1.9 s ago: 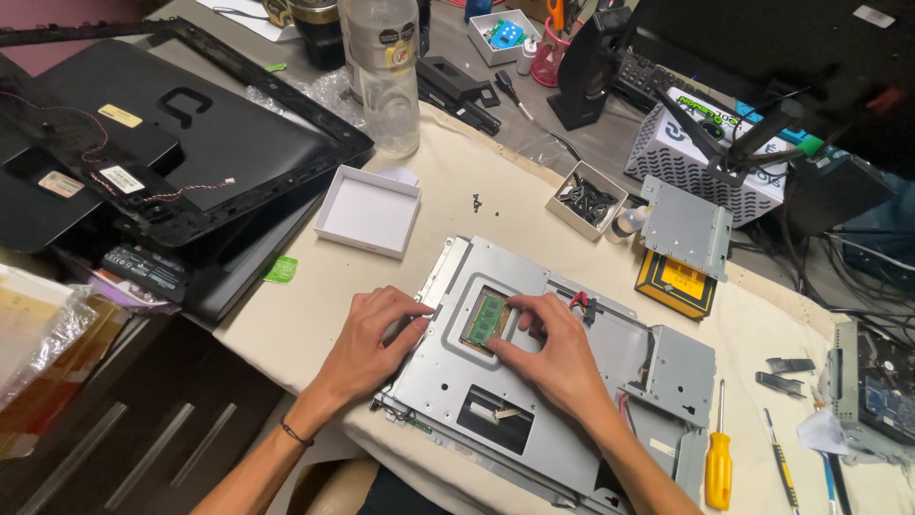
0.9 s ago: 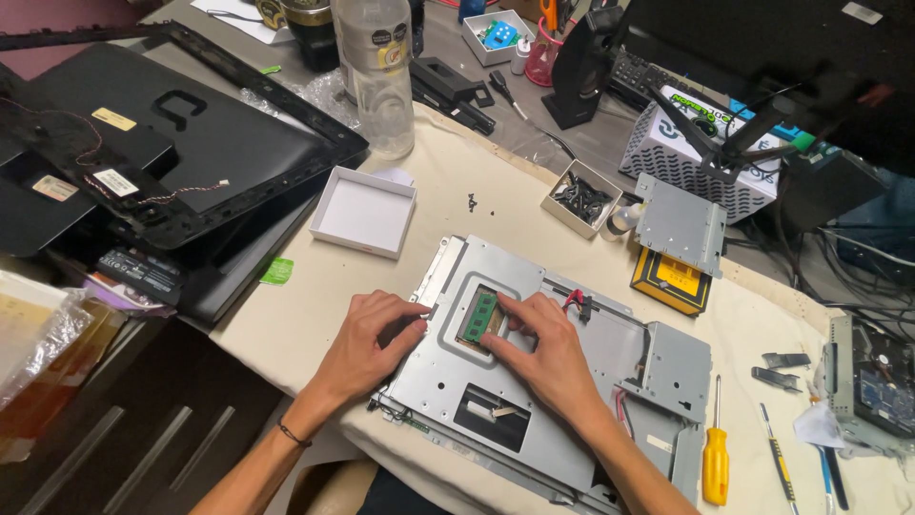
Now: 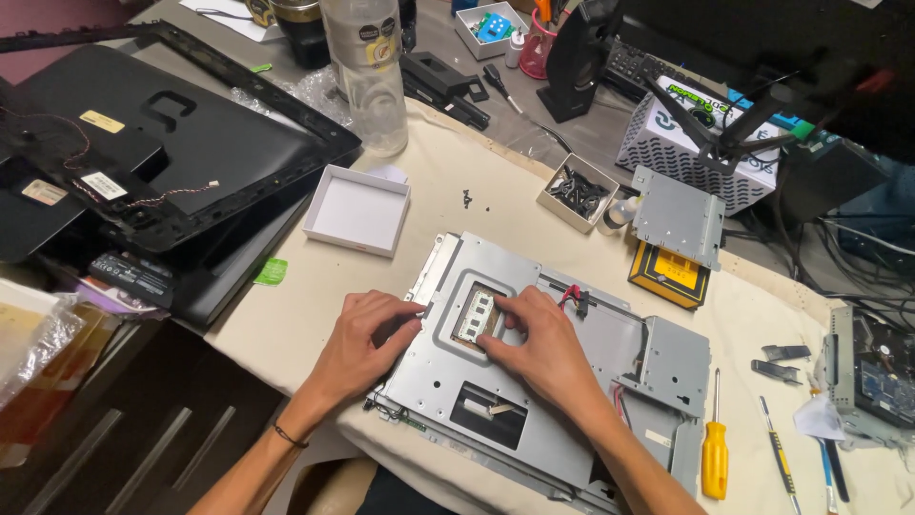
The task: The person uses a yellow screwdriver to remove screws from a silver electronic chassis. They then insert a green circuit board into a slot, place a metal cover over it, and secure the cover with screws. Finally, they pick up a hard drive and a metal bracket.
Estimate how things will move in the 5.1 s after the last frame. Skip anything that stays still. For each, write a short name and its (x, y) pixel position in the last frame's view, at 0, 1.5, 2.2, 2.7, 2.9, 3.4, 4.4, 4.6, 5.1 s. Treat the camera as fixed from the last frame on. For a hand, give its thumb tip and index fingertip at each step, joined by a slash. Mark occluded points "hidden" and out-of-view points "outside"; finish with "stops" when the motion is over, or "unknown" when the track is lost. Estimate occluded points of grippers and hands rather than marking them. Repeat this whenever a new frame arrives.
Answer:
gray metal drive with bracket cover: (678, 217) (678, 217) (678, 217) (678, 217) (678, 217) (681, 212) (746, 285) (700, 336) (632, 381)
left hand: (421, 324)/(424, 312) (418, 328)/(424, 317) (420, 331)/(426, 313) (443, 341)/(451, 317) (501, 350)/(508, 325) (514, 357)/(515, 332) (509, 358)/(510, 334) (510, 356)/(510, 339) (574, 389)/(581, 306)
right hand: (482, 341)/(496, 299) (597, 375)/(607, 391) (743, 460)/(737, 444) (757, 434)/(749, 429) (739, 363)/(733, 356) (676, 249)/(674, 245) (757, 350)/(757, 339) (730, 410)/(729, 401) (671, 447)/(683, 396)

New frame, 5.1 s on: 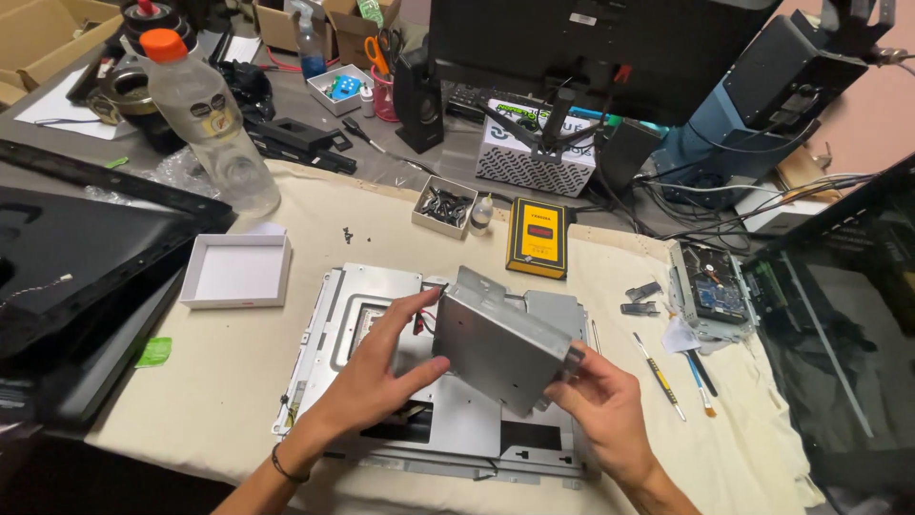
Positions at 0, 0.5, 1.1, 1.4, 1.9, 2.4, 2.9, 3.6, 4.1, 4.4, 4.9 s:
gray metal drive with bracket cover: (500, 343) (500, 365) (503, 373) (506, 382) (527, 390) (511, 425) (528, 431) (580, 505) outside (575, 465) (588, 459)
left hand: (445, 362)/(438, 292) (443, 360)/(449, 347) (454, 384)/(456, 354) (468, 403)/(476, 364) (484, 444)/(491, 386) (481, 391)/(472, 354) (498, 383)/(492, 360) (505, 402)/(529, 392) (553, 497)/(563, 477) (546, 467)/(513, 444) (571, 479)/(561, 446)
right hand: (544, 388)/(545, 344) (563, 377)/(554, 366) (555, 391)/(540, 380) (531, 401)/(514, 382) (552, 413)/(540, 390) (595, 489)/(551, 434) (562, 493)/(560, 447) outside (643, 431)/(638, 396) (689, 457)/(685, 410) outside/(586, 433)

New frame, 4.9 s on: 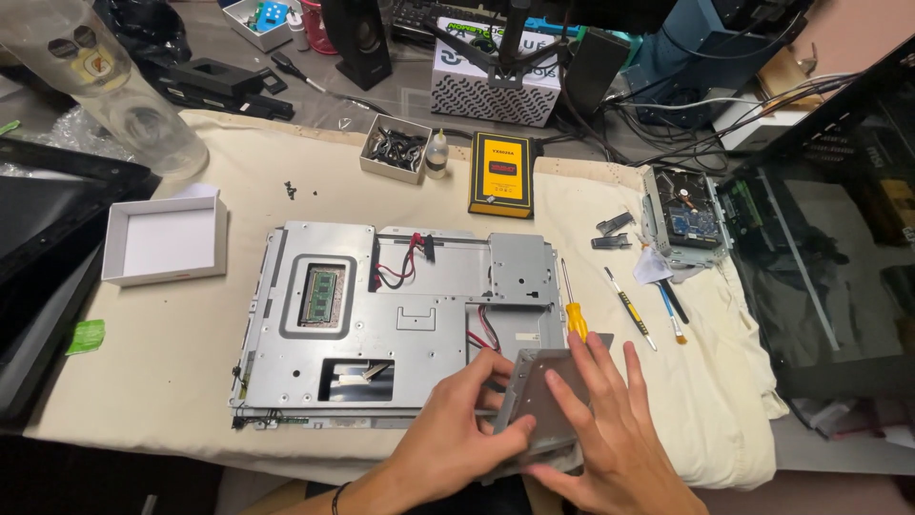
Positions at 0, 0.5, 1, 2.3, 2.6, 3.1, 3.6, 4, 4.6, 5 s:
gray metal drive with bracket cover: (550, 401) (573, 404) (623, 393) (614, 413) (586, 400) (576, 401) (559, 404) (562, 403) (556, 401) (553, 402)
red cable with black connector: (483, 330) (483, 330) hidden (506, 319) (504, 333) (513, 342) stops
left hand: (532, 422)/(522, 390) (566, 426)/(554, 389) (464, 357)/(476, 352) (441, 367)/(500, 345) (499, 350)/(523, 338) (508, 348)/(530, 331) (519, 356)/(525, 329) (527, 360)/(532, 334) stops
right hand: (523, 465)/(546, 376) (535, 453)/(594, 368) (642, 457)/(605, 411) (616, 502)/(618, 503) (568, 494)/(584, 339) (561, 484)/(580, 348) (546, 488)/(560, 350) (544, 480)/(558, 348) (533, 468)/(551, 347) (532, 468)/(545, 348)

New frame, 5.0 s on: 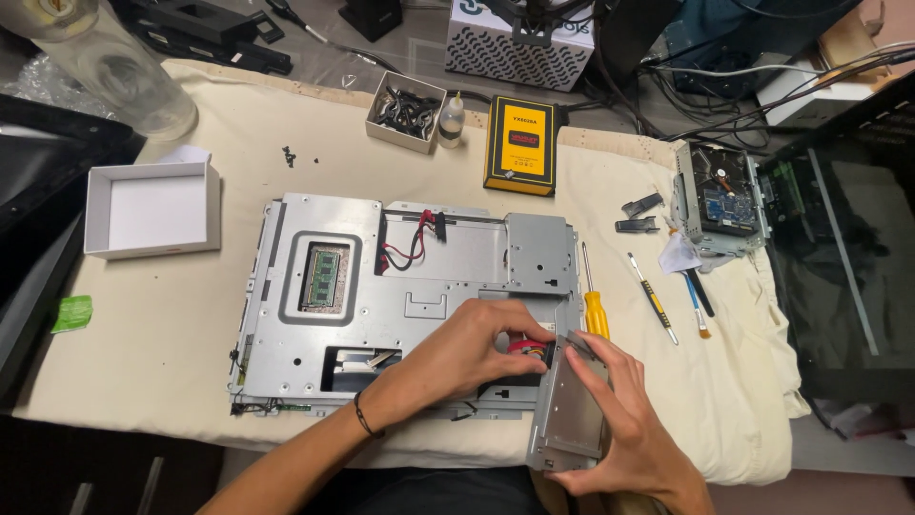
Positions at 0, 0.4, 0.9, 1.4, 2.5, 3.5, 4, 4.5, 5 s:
gray metal drive with bracket cover: (570, 406) (582, 399) (583, 399) (603, 394) (595, 390) (544, 347) (528, 347) stops
red cable with black connector: (533, 348) (547, 340) (550, 341) (570, 335) (564, 333) (484, 338) hidden hidden hidden
left hand: (548, 371)/(556, 341) (557, 357)/(559, 335) (565, 361)/(561, 336) (582, 362)/(572, 339) (576, 365)/(567, 336) (436, 343)/(436, 325) (438, 343)/(438, 325) (463, 388)/(473, 336) (476, 393)/(493, 343)
right hand: (543, 471)/(566, 350) (559, 476)/(577, 346) (568, 479)/(580, 345) (595, 487)/(593, 349) (587, 482)/(583, 347) (540, 423)/(518, 312) (532, 417)/(505, 317) (521, 413)/(537, 346) (519, 408)/(528, 345)

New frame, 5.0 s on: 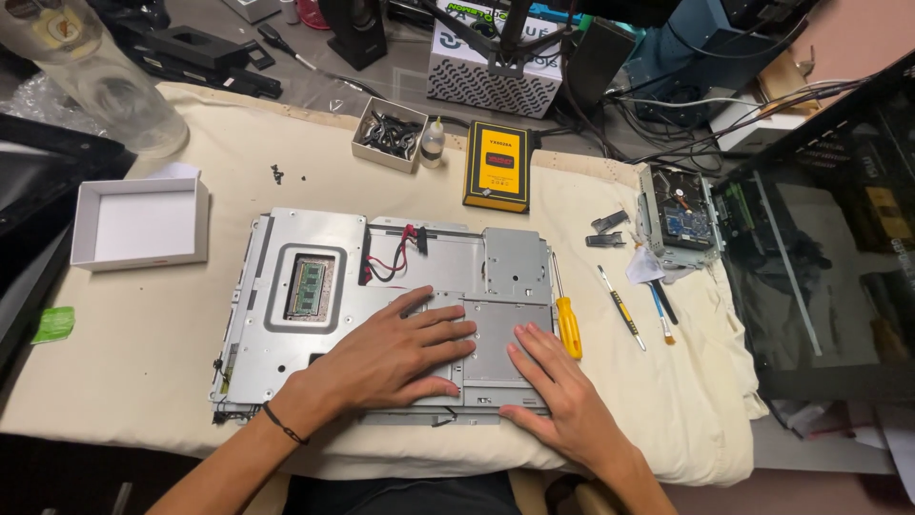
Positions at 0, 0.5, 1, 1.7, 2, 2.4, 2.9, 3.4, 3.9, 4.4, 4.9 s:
yellow screwdriver: (566, 316) (566, 316) (566, 316) (566, 316) (566, 316) (574, 294) (373, 184) (295, 166) (338, 217) (436, 290) (452, 312)
small black screw: (303, 177) (303, 177) (303, 177) (303, 177) (303, 177) (303, 177) (303, 177) (295, 175) (340, 248) (398, 313) (405, 325)
left hand: (459, 393)/(474, 346) (431, 362)/(463, 351) (436, 358)/(448, 360) (446, 373)/(469, 359) (401, 359)/(421, 341) (361, 353)/(373, 332) (364, 346)/(376, 327) (365, 343)/(370, 327) (337, 295)/(339, 270) (384, 322)/(385, 310) (396, 334)/(395, 320)
right hand: (500, 409)/(507, 346) (514, 405)/(521, 355) (510, 406)/(519, 356) (637, 328)/(635, 320) (637, 329)/(636, 325) (588, 315)/(599, 314) (427, 208)/(432, 181) (339, 185)/(344, 163) (460, 225)/(449, 220) (534, 298)/(517, 293) (539, 311)/(522, 306)

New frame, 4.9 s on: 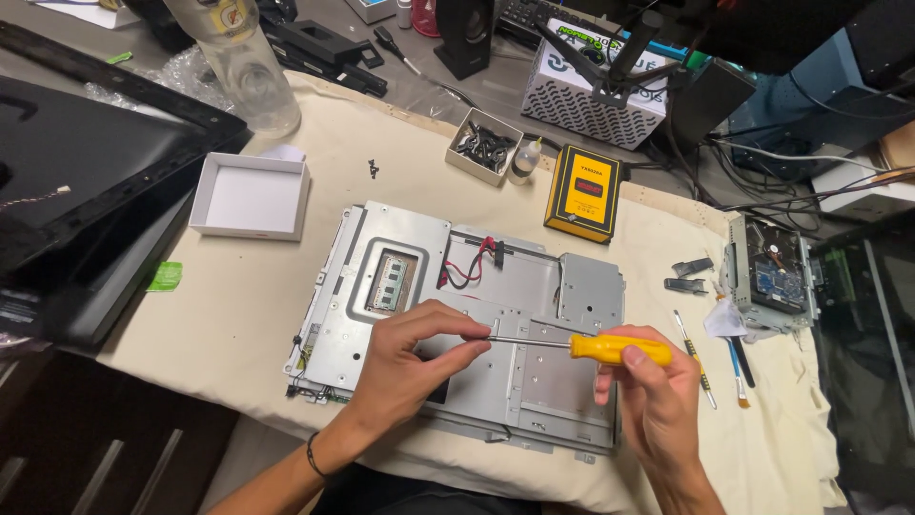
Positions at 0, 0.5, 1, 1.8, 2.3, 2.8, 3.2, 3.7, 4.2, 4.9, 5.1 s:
yellow screwdriver: (598, 346) (605, 366) (604, 380) (584, 375) (568, 357) (557, 355) (551, 356) (556, 354) (553, 355) stops
small black screw: (488, 338) (489, 354) (521, 370) (517, 366) stops
left hand: (485, 347)/(489, 333) (508, 376)/(506, 332) (504, 406)/(500, 375) (503, 402)/(498, 375) stops
right hand: (626, 350)/(604, 340) (639, 365)/(614, 359) (613, 372)/(616, 375) (587, 376)/(594, 372) (554, 358)/(573, 345) (538, 345)/(552, 323) (540, 365)/(536, 311) (551, 360)/(552, 343) (543, 369)/(549, 312) (537, 359)/(542, 317) (551, 371)/(531, 305)

